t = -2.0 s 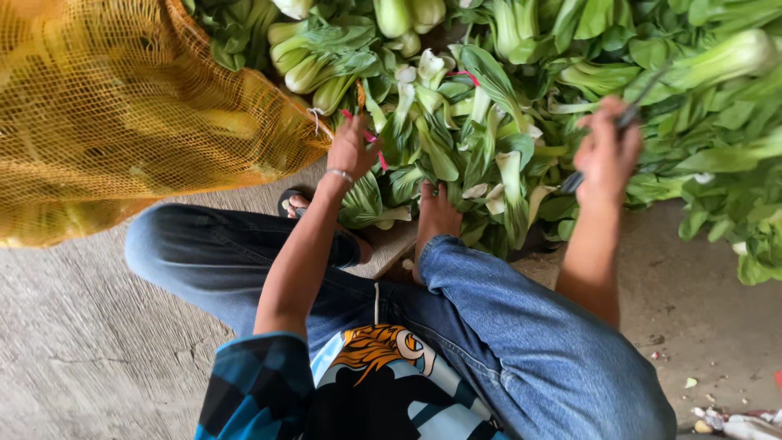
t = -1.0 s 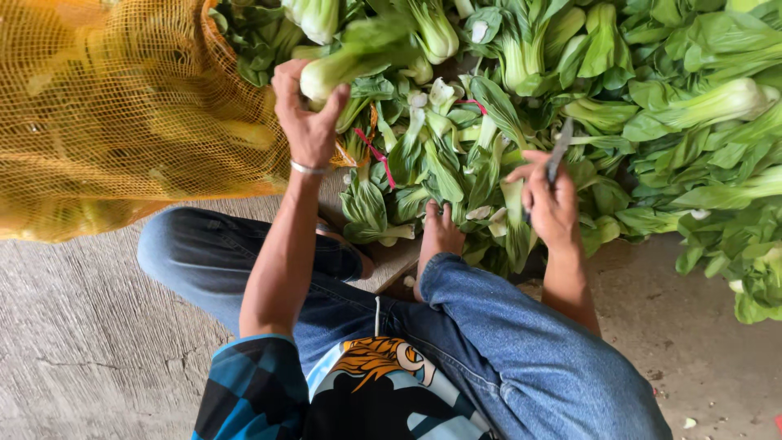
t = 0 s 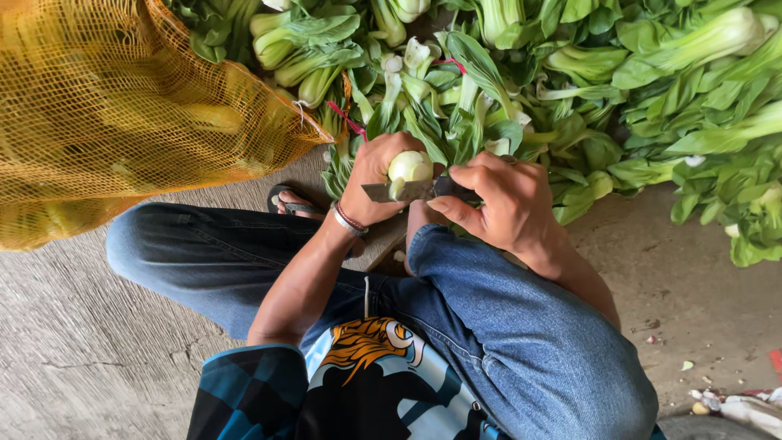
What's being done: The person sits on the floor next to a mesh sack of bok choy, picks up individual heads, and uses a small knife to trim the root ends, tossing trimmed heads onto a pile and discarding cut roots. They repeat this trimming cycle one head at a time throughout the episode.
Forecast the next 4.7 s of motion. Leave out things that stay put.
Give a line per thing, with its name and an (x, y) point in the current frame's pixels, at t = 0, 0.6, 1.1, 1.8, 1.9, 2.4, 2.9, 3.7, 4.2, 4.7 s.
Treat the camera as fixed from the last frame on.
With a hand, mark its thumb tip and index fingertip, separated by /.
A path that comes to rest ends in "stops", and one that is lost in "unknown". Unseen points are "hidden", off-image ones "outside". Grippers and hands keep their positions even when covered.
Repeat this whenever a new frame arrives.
small black-handled knife: (425, 189) (480, 126) (493, 137) (557, 107) (560, 105) (528, 89) (500, 131) (524, 170) (531, 140) (455, 191)
bok choy head: (409, 169) (410, 190) (458, 170) hidden hidden hidden hidden hidden hidden hidden
bok choy head: (299, 39) (299, 39) (299, 39) (290, 23) (286, 19) (304, 44) (436, 190) (496, 199) (469, 139) (453, 150)
left hand: (440, 181)/(421, 161) (430, 191)/(419, 178) (398, 168)/(387, 132) (256, 14)/(275, 57) (259, 12)/(267, 49) (359, 75)/(320, 29) (430, 152)/(436, 125) (450, 107)/(465, 87) (475, 183)/(464, 136) (457, 183)/(441, 128)
right hand: (431, 205)/(456, 172) (475, 134)/(497, 124) (496, 139)/(491, 129) (541, 107)/(544, 95) (542, 107)/(546, 95) (494, 113)/(504, 91) (458, 181)/(467, 121) (502, 220)/(489, 166) (493, 165)/(515, 129) (454, 201)/(487, 172)

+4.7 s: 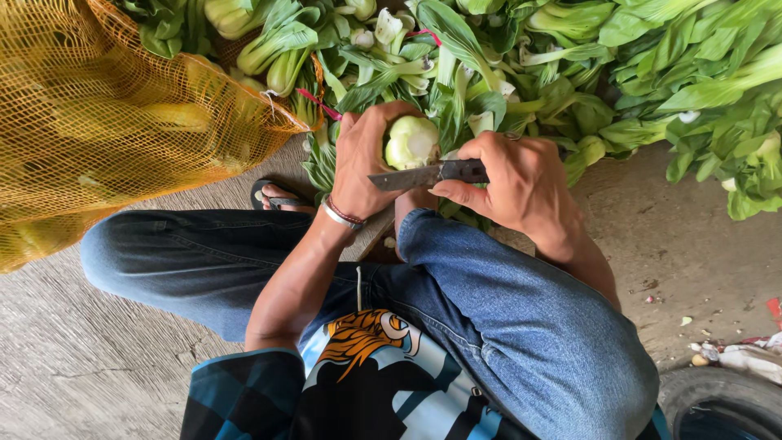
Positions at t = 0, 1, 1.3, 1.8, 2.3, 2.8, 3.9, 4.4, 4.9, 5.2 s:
small black-handled knife: (434, 175) (481, 112) (493, 148) (463, 151) (468, 136) (461, 136) (479, 119) (495, 124) (496, 125) (489, 110)
bok choy head: (412, 143) (413, 198) (416, 176) (438, 160) (446, 153) (436, 170) hidden hidden hidden hidden
bok choy head: (274, 43) (274, 43) (274, 43) (274, 43) (274, 43) (274, 43) (274, 43) (274, 43) (275, 32) (265, 30)
left hand: (437, 166)/(414, 108) (429, 214)/(432, 170) (436, 204)/(430, 134) (430, 188)/(423, 128) (437, 179)/(410, 159) (409, 162)/(376, 101) (286, 80)/(253, 66) (270, 60)/(235, 24) (272, 70)/(242, 40) (285, 53)/(247, 16)
right hand: (433, 186)/(467, 152) (478, 132)/(513, 122) (462, 177)/(471, 126) (442, 186)/(447, 132) (440, 178)/(458, 130) (455, 162)/(475, 135) (464, 126)/(463, 114) (480, 133)/(478, 124) (479, 129)/(476, 119) (469, 112)/(468, 96)

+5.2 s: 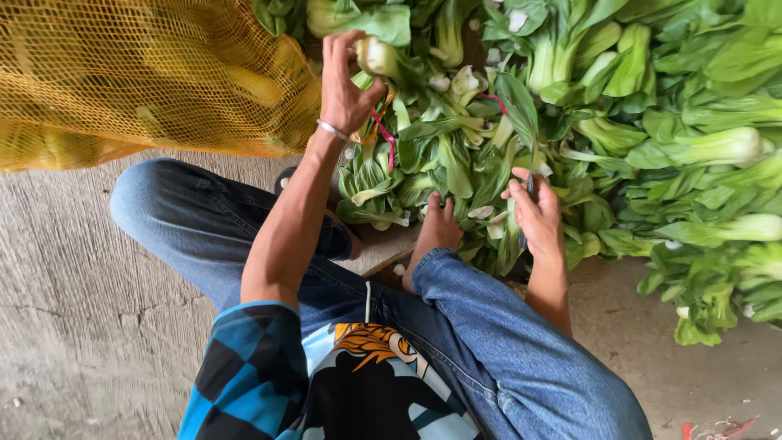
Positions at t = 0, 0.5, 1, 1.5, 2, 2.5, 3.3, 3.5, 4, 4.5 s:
small black-handled knife: (530, 189) (607, 181) (641, 152) (559, 185) (483, 225) (479, 235) (476, 247) (469, 247) (486, 247) (478, 248)
bok choy head: (385, 59) (540, 179) (537, 139) (477, 144) (453, 169) (465, 187) (452, 212) (455, 220) (447, 223) (455, 236)
left hand: (379, 78)/(364, 38) (511, 155)/(542, 117) (546, 169)/(565, 83) (491, 180)/(509, 85) (484, 209)/(482, 124) (487, 226)/(491, 150) (474, 250)/(480, 172) (474, 255)/(481, 177) (475, 248)/(479, 183) (478, 258)/(482, 196)
right hand: (514, 186)/(515, 172) (547, 192)/(585, 149) (588, 188)/(613, 157) (538, 219)/(589, 166) (490, 245)/(547, 231) (491, 261)/(543, 247) (484, 274)/(533, 253) (485, 271)/(535, 252) (492, 273)/(546, 253) (497, 271)/(549, 250)

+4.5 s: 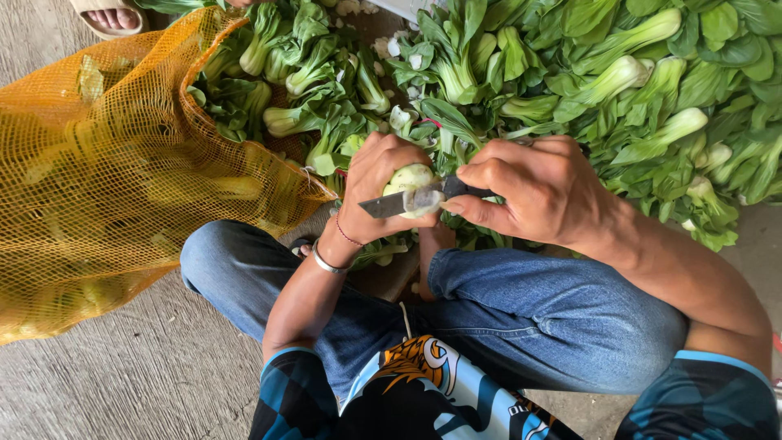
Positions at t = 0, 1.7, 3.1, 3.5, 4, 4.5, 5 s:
small black-handled knife: (434, 194) (731, 72) (472, 182) (495, 115) (491, 126) (455, 142) (445, 182)
bok choy head: (330, 141) (330, 141) (325, 118) (388, 120) (445, 156) (416, 141) (411, 154)
left hand: (444, 211)/(420, 160) (330, 146)/(310, 132) (333, 135)/(308, 119) (416, 142)/(370, 97) (460, 191)/(419, 134) (446, 163)/(418, 109) (444, 188)/(419, 128)
right hand: (455, 205)/(479, 171) outside/(773, 17) (474, 194)/(479, 189) (458, 132)/(458, 108) (471, 151)/(453, 135) (464, 164)/(481, 133) (458, 196)/(476, 163)

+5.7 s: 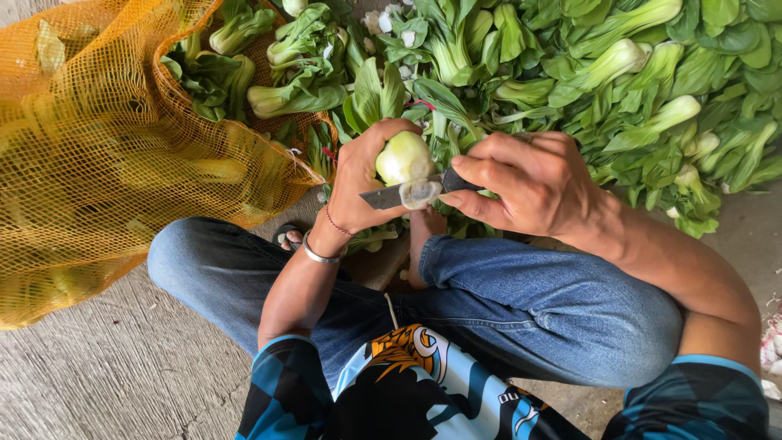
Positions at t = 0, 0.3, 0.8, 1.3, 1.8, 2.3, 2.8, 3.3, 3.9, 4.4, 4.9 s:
small black-handled knife: (430, 188) (429, 191) (435, 185) (480, 118) (451, 151) (471, 148) (444, 155) (708, 49) (470, 205) (485, 193) (487, 140)
bok choy head: (402, 158) (405, 163) (403, 165) (411, 166) (431, 173) (417, 164) (434, 171) hidden hidden hidden hidden
bok choy head: (287, 99) (287, 99) (287, 99) (287, 99) (287, 99) (287, 99) (287, 99) (287, 99) (287, 99) (291, 95) (297, 37)
left hand: (435, 193)/(415, 130) (440, 206)/(420, 138) (436, 205)/(417, 143) (437, 192)/(421, 129) (440, 201)/(436, 133) (430, 191)/(432, 140) (448, 209)/(420, 110) (328, 104)/(309, 83) (312, 131)/(285, 122) (273, 78)/(271, 108) (325, 51)/(280, 16)
right hand: (448, 200)/(463, 167) (448, 202)/(463, 169) (454, 201)/(470, 165) (488, 144)/(500, 111) (434, 170)/(441, 145) (444, 174)/(466, 166) (432, 184)/(441, 161) outside (477, 219)/(474, 202) (486, 207)/(489, 198) (478, 148)/(474, 131)

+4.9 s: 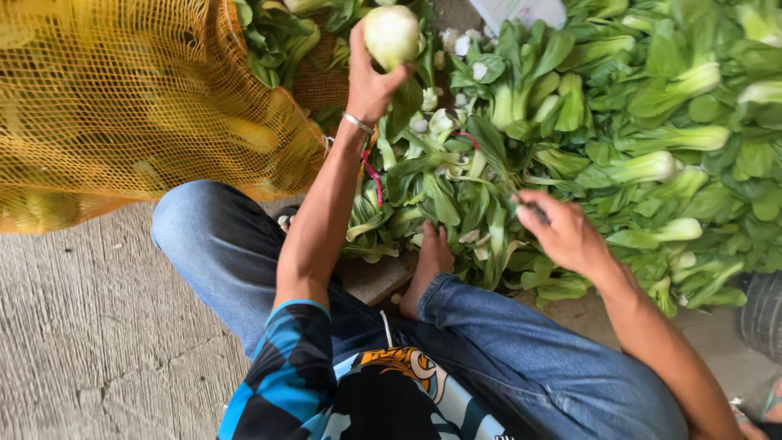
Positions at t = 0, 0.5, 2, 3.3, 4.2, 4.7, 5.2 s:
small black-handled knife: (530, 208) (520, 229) (499, 253) (600, 182) (520, 208) (494, 258) (743, 230)
bok choy head: (392, 43) (503, 168) (487, 217) (481, 233) (502, 236) (478, 229) hidden
left hand: (410, 64)/(378, 11) (492, 187)/(481, 108) (477, 223)/(461, 159) (461, 246)/(469, 194) (479, 261)/(480, 197) (421, 193)/(429, 210) (342, 156)/(305, 122)
right hand: (521, 213)/(520, 194) (530, 249)/(567, 233) (515, 275)/(545, 258) (597, 189)/(607, 191) (508, 210)/(502, 188) (471, 222)/(468, 228) outside

